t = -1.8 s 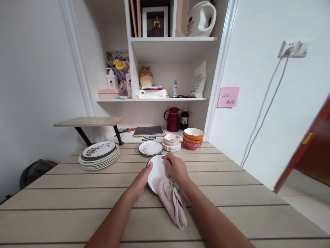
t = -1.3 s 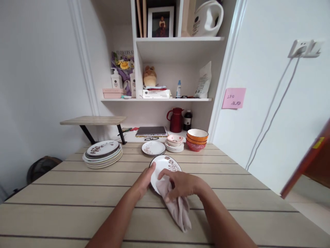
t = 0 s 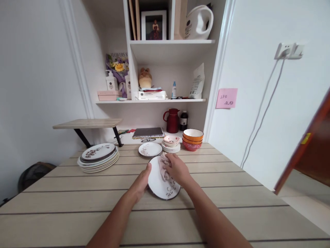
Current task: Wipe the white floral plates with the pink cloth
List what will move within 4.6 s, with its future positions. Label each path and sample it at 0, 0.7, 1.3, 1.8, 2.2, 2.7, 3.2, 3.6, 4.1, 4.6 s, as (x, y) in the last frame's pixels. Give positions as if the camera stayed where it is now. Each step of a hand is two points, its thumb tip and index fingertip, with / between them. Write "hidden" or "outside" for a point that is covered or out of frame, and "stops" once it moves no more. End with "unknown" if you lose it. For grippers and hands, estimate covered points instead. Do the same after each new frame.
pink cloth: (167, 169) (163, 169) (160, 176) (162, 190) (168, 179) (161, 180) (158, 191) (168, 180) (161, 182) (162, 193)
right hand: (166, 168)/(165, 160) (164, 167)/(164, 165) (157, 173)/(156, 170) (160, 184)/(161, 183) (166, 172)/(165, 168) (158, 173)/(159, 172) (154, 183)/(154, 182) (166, 172)/(165, 171) (158, 172)/(158, 172) (156, 184)/(155, 183)

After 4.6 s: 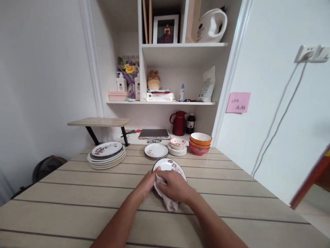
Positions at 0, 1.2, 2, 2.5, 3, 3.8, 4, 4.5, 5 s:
pink cloth: (168, 195) (175, 182) (174, 183) (166, 190) (183, 202) (175, 197) (167, 194) (178, 197) (168, 184)
right hand: (162, 185)/(161, 184) (171, 172)/(171, 169) (168, 173)/(169, 172) (160, 179)/(161, 178) (172, 191)/(174, 189) (167, 185)/(168, 185) (159, 184)/(159, 183) (169, 186)/(171, 186) (163, 174)/(164, 172)

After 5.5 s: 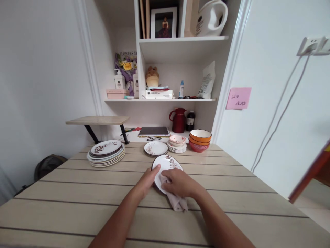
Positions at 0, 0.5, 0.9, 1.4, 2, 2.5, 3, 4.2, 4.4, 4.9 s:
white floral plate with dark rim: (168, 174) (167, 175) (168, 175) (167, 175) (168, 174) (168, 175) (169, 177) (159, 168) stops
pink cloth: (175, 196) (171, 186) (176, 196) (174, 184) (167, 189) (178, 198) (175, 172) (158, 163) stops
left hand: (162, 165)/(165, 169) (162, 165)/(165, 171) (162, 166)/(165, 171) (162, 166)/(165, 173) (162, 165)/(165, 170) (162, 166)/(165, 170) (159, 163)/(166, 169) (151, 160)/(158, 162) (151, 160)/(156, 163) (145, 161)/(143, 155)
right hand: (166, 186)/(166, 185) (164, 175)/(166, 174) (165, 186)/(167, 184) (170, 174)/(171, 174) (161, 180)/(161, 178) (169, 188)/(170, 187) (173, 163)/(175, 164) (167, 160)/(160, 161) (168, 161)/(161, 160) (171, 159)/(162, 160)

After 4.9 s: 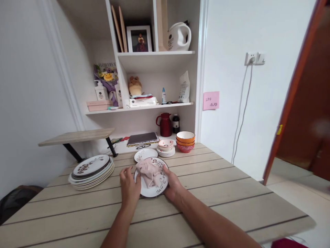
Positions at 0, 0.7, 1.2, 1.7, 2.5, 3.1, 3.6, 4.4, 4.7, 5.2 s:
white floral plate with dark rim: (152, 177) (152, 178) (149, 182) (150, 182) (155, 177) (153, 176) (158, 171) (160, 170) (153, 179) (150, 186)
pink cloth: (150, 172) (150, 173) (149, 173) (156, 181) (164, 190) (161, 183) (162, 181) (152, 176) (146, 178) (148, 173)
left hand: (137, 173)/(134, 167) (153, 178)/(151, 167) (151, 181)/(154, 167) (162, 190)/(164, 176) (166, 207)/(173, 191) (157, 195)/(159, 170) (159, 194)/(163, 173) (151, 180)/(149, 178) (143, 176)/(141, 177) (151, 180)/(150, 174)
right hand: (162, 166)/(153, 168) (163, 165)/(153, 167) (160, 166)/(151, 169) (161, 164)/(151, 168) (166, 162)/(157, 169) (165, 162)/(156, 166) (170, 159)/(159, 163) (170, 158)/(161, 159) (162, 163)/(154, 167) (158, 168)/(150, 171)

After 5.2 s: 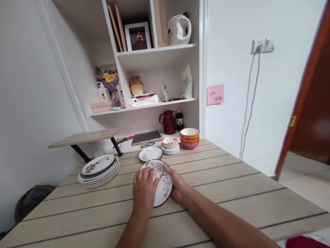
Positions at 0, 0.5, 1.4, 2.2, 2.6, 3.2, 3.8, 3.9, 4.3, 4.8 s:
white floral plate with dark rim: (155, 183) (153, 184) (158, 177) (159, 176) (155, 182) (158, 175) (158, 175) (156, 180) stops
pink cloth: (153, 171) (153, 173) (155, 174) (155, 173) (148, 171) (168, 180) (150, 171) (150, 170) (165, 177) (148, 173)
left hand: (156, 178)/(155, 171) (158, 180)/(163, 170) (155, 180)/(163, 174) (152, 183)/(155, 168) (148, 178)/(145, 166) (165, 188)/(171, 178) (146, 181)/(148, 169) (145, 181)/(148, 168) (157, 191)/(167, 178) (147, 183)/(147, 172)
right hand: (162, 165)/(155, 169) (162, 164)/(155, 168) (167, 160)/(159, 164) (168, 160)/(160, 164) (162, 164)/(154, 169) (168, 159)/(158, 166) (167, 159)/(159, 162) (164, 162)/(156, 166) (165, 162)/(157, 168) (166, 162)/(159, 167)

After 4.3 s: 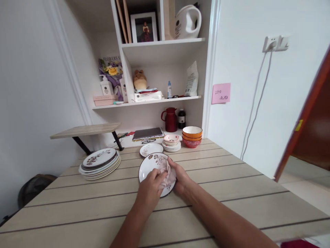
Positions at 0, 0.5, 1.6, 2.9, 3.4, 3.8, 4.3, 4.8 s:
white floral plate with dark rim: (157, 175) (158, 174) (158, 173) (166, 164) (154, 181) (163, 169) (158, 176) (163, 169)
pink cloth: (166, 174) (149, 168) (149, 164) (156, 166) (155, 168) (156, 172) (156, 166) (165, 173)
left hand: (157, 187)/(167, 174) (147, 178)/(148, 167) (144, 176)/(148, 163) (154, 177)/(158, 169) (158, 177)/(161, 168) (158, 177)/(158, 172) (158, 176)/(160, 166) (165, 183)/(167, 173)
right hand: (167, 158)/(158, 164) (167, 159)/(160, 163) (168, 156)/(159, 160) (176, 150)/(167, 152) (163, 160)/(154, 166) (171, 154)/(163, 157) (165, 158)/(158, 163) (171, 153)/(162, 158)

